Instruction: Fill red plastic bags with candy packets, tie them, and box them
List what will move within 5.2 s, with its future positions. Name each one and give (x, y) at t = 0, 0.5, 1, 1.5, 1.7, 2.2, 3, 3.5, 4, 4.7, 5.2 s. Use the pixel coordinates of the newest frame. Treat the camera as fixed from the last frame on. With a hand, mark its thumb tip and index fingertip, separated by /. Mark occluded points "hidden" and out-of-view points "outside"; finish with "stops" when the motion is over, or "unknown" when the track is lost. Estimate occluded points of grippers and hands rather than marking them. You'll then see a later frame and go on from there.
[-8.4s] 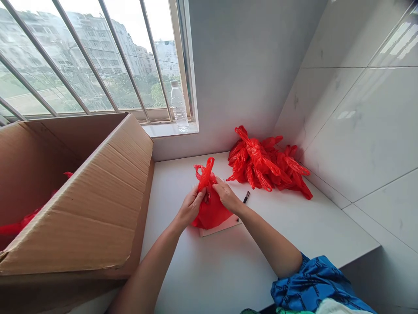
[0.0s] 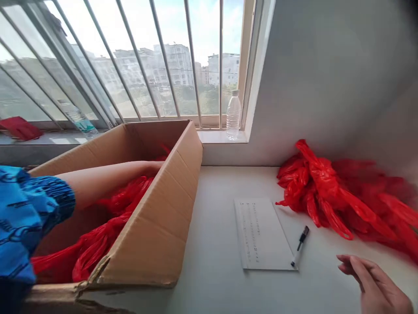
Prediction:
red plastic bag of candy: (325, 181) (325, 181) (314, 169) (269, 221) (269, 220) (264, 213) (276, 220) (273, 229) (278, 224) (275, 223) (279, 228)

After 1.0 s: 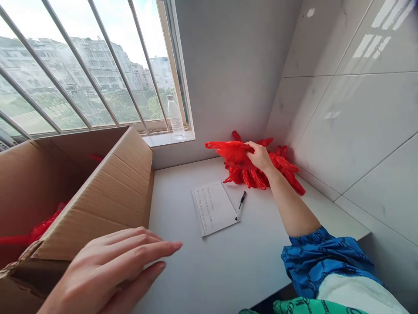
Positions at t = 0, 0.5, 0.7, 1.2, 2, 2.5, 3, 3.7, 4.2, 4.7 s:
red plastic bag of candy: (236, 154) (214, 200) (216, 200) (211, 195) (213, 194) (214, 203) (221, 200) stops
left hand: (169, 255)/(191, 245) (206, 195)/(211, 190) (209, 196)/(212, 193) (187, 193)/(189, 193) (181, 190)/(181, 185) (191, 209)/(196, 217) (213, 202)/(210, 213) (211, 198)/(208, 200) (212, 201)/(214, 192) (208, 196)/(209, 208)
right hand: (245, 152)/(240, 146) (222, 193)/(218, 190) (221, 192)/(220, 188) (237, 185)/(232, 181) (245, 178)/(246, 176) (223, 207)/(224, 200) (229, 201)/(233, 198) (233, 194)/(228, 191) (217, 193)/(215, 194) (218, 189)/(218, 193)

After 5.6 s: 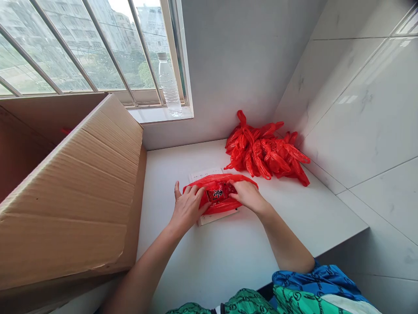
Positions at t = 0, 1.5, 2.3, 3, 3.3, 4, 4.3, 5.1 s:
left hand: (209, 201)/(208, 190) (205, 186)/(205, 194) (210, 193)/(209, 197) (204, 185)/(203, 192) (204, 186)/(202, 193) (203, 186)/(201, 193) (204, 186)/(202, 193) (207, 190)/(209, 197)
right hand: (233, 194)/(229, 188) (215, 195)/(216, 197) (219, 187)/(222, 192) (222, 180)/(225, 193) (222, 180)/(223, 194) (221, 181)/(222, 194) (221, 181)/(222, 194) (223, 181)/(234, 192)

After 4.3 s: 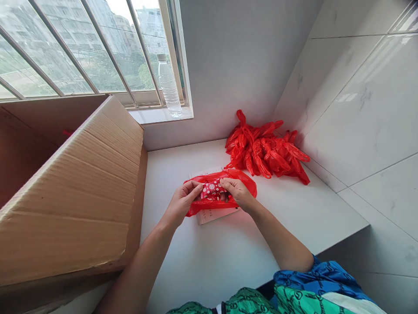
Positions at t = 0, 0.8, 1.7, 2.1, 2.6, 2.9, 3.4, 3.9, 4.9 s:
left hand: (204, 185)/(202, 192) (207, 189)/(209, 196) (206, 206)/(207, 200) (205, 202)/(206, 202) (198, 194)/(203, 195) (197, 193)/(202, 194) (196, 193)/(197, 191) (206, 194)/(207, 192) (182, 200)/(175, 201)
right hand: (220, 181)/(222, 193) (223, 180)/(233, 191) (228, 185)/(225, 186) (230, 183)/(225, 180) (225, 186)/(222, 179) (224, 178)/(224, 184) (226, 182)/(227, 182) (226, 193)/(220, 183) (238, 184)/(239, 182)

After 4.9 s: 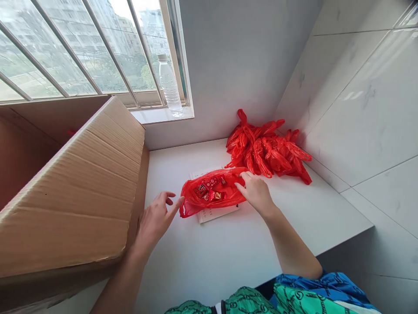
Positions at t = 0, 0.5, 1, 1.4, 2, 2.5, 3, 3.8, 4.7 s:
red plastic bag of candy: (213, 191) (213, 189) (204, 183) (205, 196) (206, 190) (206, 191) (207, 192) (205, 195) (207, 196)
left hand: (182, 198)/(175, 199) (172, 181)/(170, 181) (173, 152)/(161, 134) (183, 163)/(211, 171) (204, 174)/(202, 165) (191, 165)/(194, 161) (181, 180)/(181, 175) (209, 190)/(209, 179) (208, 191)/(206, 184)
right hand: (238, 183)/(239, 181) (243, 155)/(246, 157) (229, 143)/(226, 127) (190, 180)/(183, 174) (203, 172)/(201, 164) (215, 178)/(209, 178) (243, 194)/(242, 174) (207, 199)/(207, 177) (209, 196)/(206, 184)

